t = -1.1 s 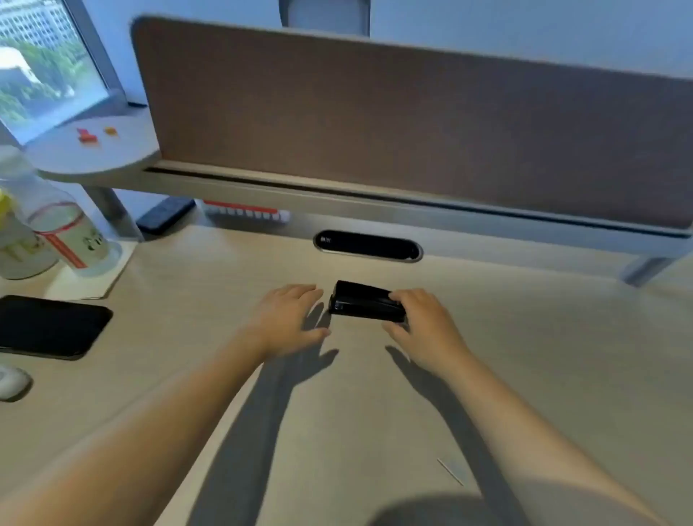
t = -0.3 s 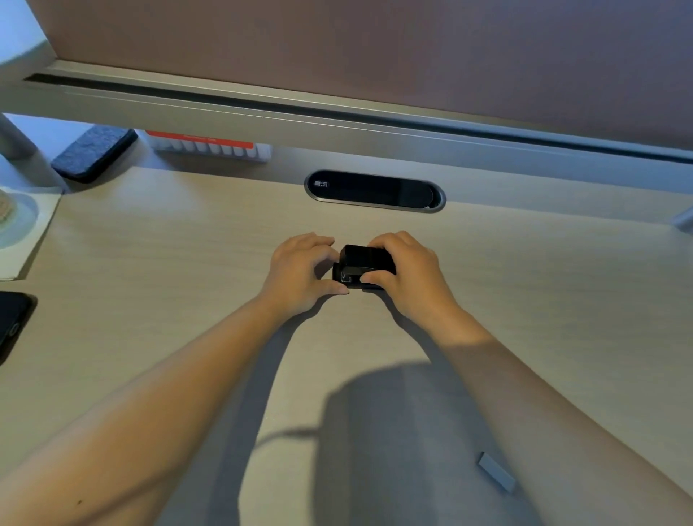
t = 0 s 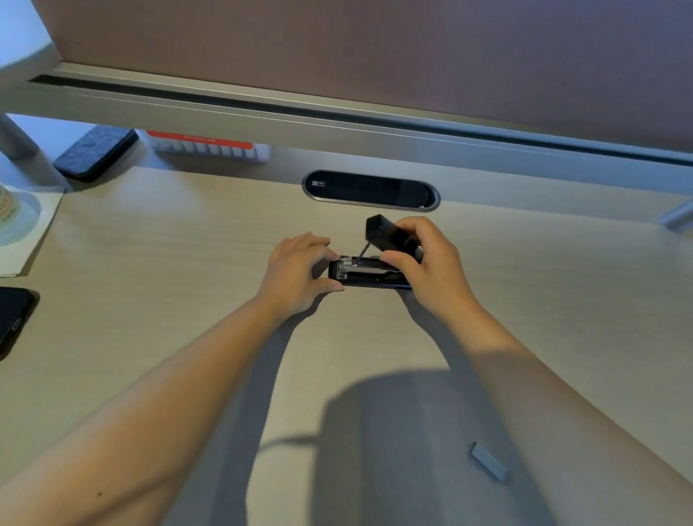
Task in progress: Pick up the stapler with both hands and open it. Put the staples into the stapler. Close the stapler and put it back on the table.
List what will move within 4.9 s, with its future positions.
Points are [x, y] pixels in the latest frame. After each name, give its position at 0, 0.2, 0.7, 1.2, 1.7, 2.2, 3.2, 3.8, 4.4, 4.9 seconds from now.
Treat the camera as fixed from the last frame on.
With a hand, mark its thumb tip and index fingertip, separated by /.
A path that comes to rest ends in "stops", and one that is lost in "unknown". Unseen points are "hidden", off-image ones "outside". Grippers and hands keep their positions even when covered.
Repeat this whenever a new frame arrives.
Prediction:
black stapler: [375, 267] [383, 272] [408, 282] [423, 321] [446, 393] outside outside outside outside outside
silver strip of staples: [488, 461] [488, 461] [488, 461] [476, 468] [462, 476] outside outside hidden hidden hidden
left hand: [342, 282]/[337, 255] [340, 285]/[334, 257] [333, 300]/[325, 275] [340, 346]/[329, 315] [358, 411]/[350, 377] outside outside outside/[299, 486] outside/[303, 493] outside/[333, 499]
right hand: [383, 247]/[386, 229] [416, 238]/[424, 213] [486, 263]/[506, 239] [457, 423]/[479, 372] [460, 482]/[460, 463] outside outside outside/[465, 524] outside outside/[369, 519]

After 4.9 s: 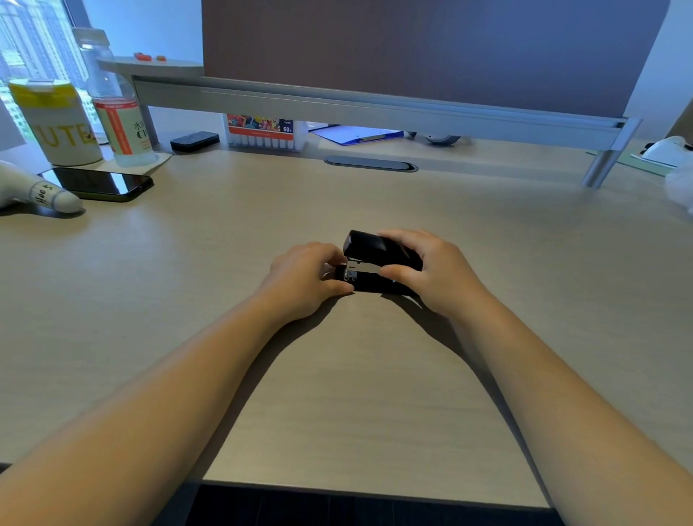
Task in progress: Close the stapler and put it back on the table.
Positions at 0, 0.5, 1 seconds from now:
left hand: [354, 280]/[349, 252] [352, 284]/[365, 223] [352, 280]/[345, 252]
right hand: [378, 261]/[374, 222] [400, 284]/[414, 244] [420, 288]/[422, 257]

